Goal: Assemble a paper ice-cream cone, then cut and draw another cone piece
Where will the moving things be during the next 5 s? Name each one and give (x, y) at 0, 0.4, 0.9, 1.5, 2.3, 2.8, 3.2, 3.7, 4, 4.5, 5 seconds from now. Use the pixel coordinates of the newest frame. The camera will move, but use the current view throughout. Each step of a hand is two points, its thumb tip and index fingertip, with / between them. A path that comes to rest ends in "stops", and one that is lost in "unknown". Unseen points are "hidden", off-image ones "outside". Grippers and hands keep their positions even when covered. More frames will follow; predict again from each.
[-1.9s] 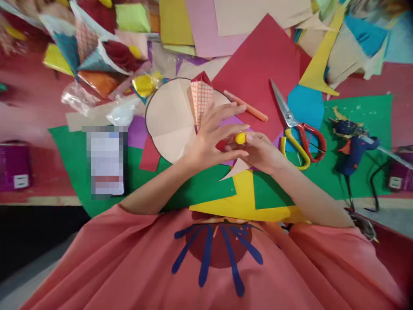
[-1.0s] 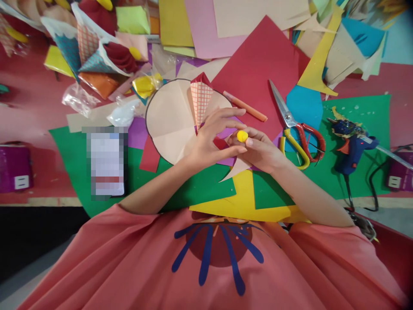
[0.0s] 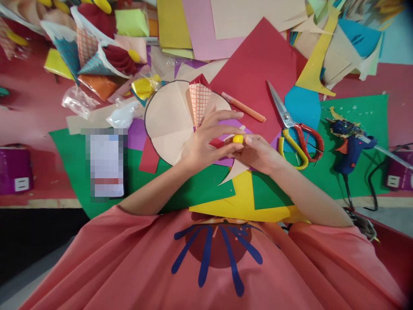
yellow clay ball: (238, 139) (240, 139) (238, 138) (246, 129) (264, 118) (261, 116) (257, 116) (258, 119) (257, 118) stops
checked paper cone with red swirl: (199, 99) (199, 99) (199, 99) (199, 99) (212, 104) (226, 131) (226, 126) (226, 130) stops
left hand: (244, 147)/(245, 134) (245, 150)/(246, 133) (243, 146)/(247, 132) (212, 111)/(194, 78) (221, 124)/(222, 106) (229, 144)/(226, 118) (225, 140)/(222, 116) stops
right hand: (245, 135)/(234, 142) (245, 133)/(235, 139) (243, 138)/(232, 135) (249, 123)/(241, 123) (271, 100)/(257, 116) (264, 106)/(255, 110) (262, 112)/(256, 110) (261, 117)/(259, 113) (260, 118)/(257, 111) stops

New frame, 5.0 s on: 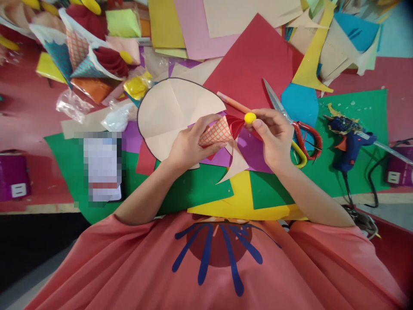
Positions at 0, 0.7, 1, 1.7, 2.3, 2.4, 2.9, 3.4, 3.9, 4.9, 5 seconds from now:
yellow clay ball: (250, 118) (247, 121) (247, 122) (247, 118) (251, 125) (251, 124) (250, 123) (249, 119) (252, 121) (244, 105) (237, 102)
checked paper cone with red swirl: (222, 130) (222, 132) (222, 133) (221, 128) (227, 136) (227, 135) (227, 136) (226, 136) (229, 137) (229, 128) (231, 129)
left hand: (222, 143)/(219, 117) (222, 144)/(219, 119) (222, 144)/(220, 119) (223, 142)/(217, 116) (224, 135)/(228, 134) (223, 134)/(227, 135) (218, 128)/(218, 150) (216, 125)/(215, 158) (226, 128)/(221, 153) (229, 134)/(227, 139) (236, 141)/(233, 136)
right hand: (253, 119)/(253, 112) (249, 122)/(247, 114) (249, 123)/(246, 115) (259, 123)/(252, 104) (251, 126)/(246, 118) (256, 125)/(247, 115) (254, 126)/(253, 117) (254, 128)/(254, 107) (251, 129)/(254, 114) (250, 130)/(250, 100) (239, 135)/(240, 113)

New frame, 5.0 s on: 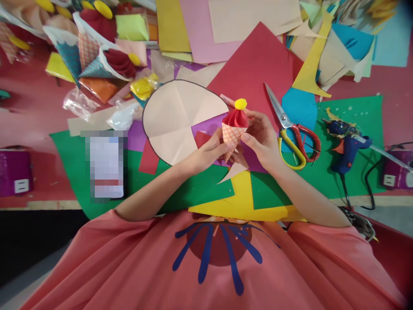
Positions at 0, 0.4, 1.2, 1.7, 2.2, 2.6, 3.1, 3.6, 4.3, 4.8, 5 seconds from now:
yellow clay ball: (241, 104) (243, 103) (217, 100) (209, 97) stops
checked paper cone with red swirl: (234, 130) (234, 130) (217, 124) (212, 116) stops
plastic bag of white clay: (122, 116) (122, 116) (122, 116) (122, 116) (128, 111) (179, 109) (229, 141) (226, 136) (226, 140) (231, 142) (233, 139)
left hand: (238, 142)/(234, 137) (234, 140)/(237, 134) (220, 127)/(212, 114) (201, 111)/(196, 94) (146, 116)/(143, 96) (189, 112)/(185, 96) (228, 146)/(231, 128) (228, 143)/(226, 126) (225, 143)/(224, 136) (231, 148)/(234, 141) (231, 148)/(231, 130)
right hand: (241, 136)/(242, 114) (242, 132)/(242, 122) (234, 140)/(227, 128) (235, 140)/(227, 131) (235, 140)/(228, 132) (237, 135)/(233, 132) (235, 140)/(238, 134) (237, 139)/(236, 130) (231, 147)/(230, 134) (232, 146)/(234, 140) (236, 142)/(237, 136)

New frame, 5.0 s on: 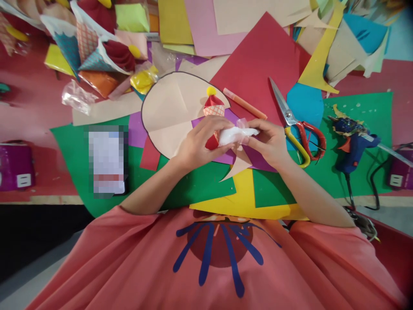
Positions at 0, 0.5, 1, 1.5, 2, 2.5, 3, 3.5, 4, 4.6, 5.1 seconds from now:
yellow clay ball: (211, 91) (211, 91) (211, 91) (211, 91) (211, 91) (211, 91) (211, 91) (211, 91) (211, 91) (218, 73) (218, 74)
checked paper cone with red swirl: (214, 110) (214, 110) (214, 110) (214, 110) (214, 110) (214, 110) (214, 110) (214, 110) (214, 110) (214, 96) (214, 99)
plastic bag of white clay: (236, 135) (234, 140) (234, 139) (233, 138) (234, 140) (198, 108) (110, 79) (86, 115) stops
small piece of white clay: hidden hidden hidden hidden (251, 141) (278, 120) (284, 108) (272, 117) (261, 125) (256, 125) (251, 133)
left hand: (234, 145)/(234, 126) (234, 147)/(233, 136) (229, 143)/(229, 139) (225, 140)/(227, 135) (231, 144)/(230, 141) (200, 111)/(195, 104) (72, 64)/(94, 65) (136, 90)/(136, 70) (231, 144)/(231, 137) (221, 127)/(225, 122) (250, 148)/(256, 125)
right hand: (239, 139)/(240, 132) (233, 146)/(232, 134) (234, 144)/(233, 136) (236, 144)/(233, 131) (236, 142)/(237, 141) (281, 103)/(272, 105) (286, 94)/(275, 128) (250, 119)/(248, 107) (259, 113)/(249, 120) (259, 111)/(248, 119) (241, 139)/(248, 134)

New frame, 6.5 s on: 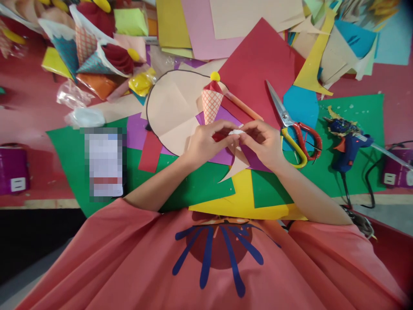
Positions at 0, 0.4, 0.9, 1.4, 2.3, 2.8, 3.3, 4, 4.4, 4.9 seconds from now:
small piece of white clay: (236, 133) (237, 133) (239, 123) (238, 135) (242, 127) (242, 132) (239, 138) (236, 135) (242, 136) (237, 135)
left hand: (241, 135)/(238, 130) (242, 132)/(235, 135) (237, 127)/(238, 119) (243, 142)/(238, 130) (237, 126)/(232, 128) (245, 146)/(245, 126) (244, 137)/(241, 138) (241, 143)/(241, 128) (241, 139)/(238, 136) (239, 142)/(239, 131)
right hand: (238, 134)/(239, 133) (239, 132)/(240, 133) (250, 124)/(253, 113) (234, 142)/(239, 129) (249, 124)/(250, 119) (233, 144)/(243, 118) (233, 146)/(234, 128) (240, 135)/(244, 134) (236, 141)/(234, 131) (241, 135)/(242, 136)

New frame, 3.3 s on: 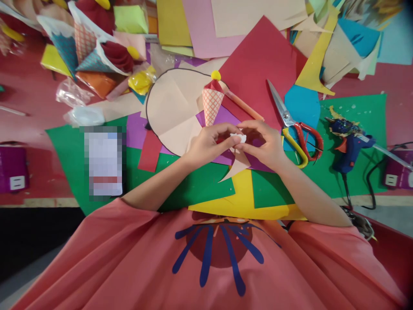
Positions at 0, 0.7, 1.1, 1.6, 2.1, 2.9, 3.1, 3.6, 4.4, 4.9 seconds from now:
small piece of white clay: (239, 138) (237, 135) (242, 135) (237, 135) (238, 134) (245, 133) stops
left hand: (244, 137)/(242, 137) (241, 143)/(241, 128) (241, 139)/(238, 136) (240, 142)/(240, 131) (239, 139)/(235, 135) (236, 138)/(236, 135) (239, 145)/(243, 121) (236, 139)/(239, 133) stops
right hand: (234, 146)/(234, 128) (240, 135)/(244, 134) (237, 141)/(235, 131) (242, 135)/(243, 136) (239, 138)/(237, 132) (241, 138)/(240, 129) (243, 135)/(243, 128) (239, 140)/(239, 129) (241, 138)/(241, 128) (239, 143)/(240, 125)

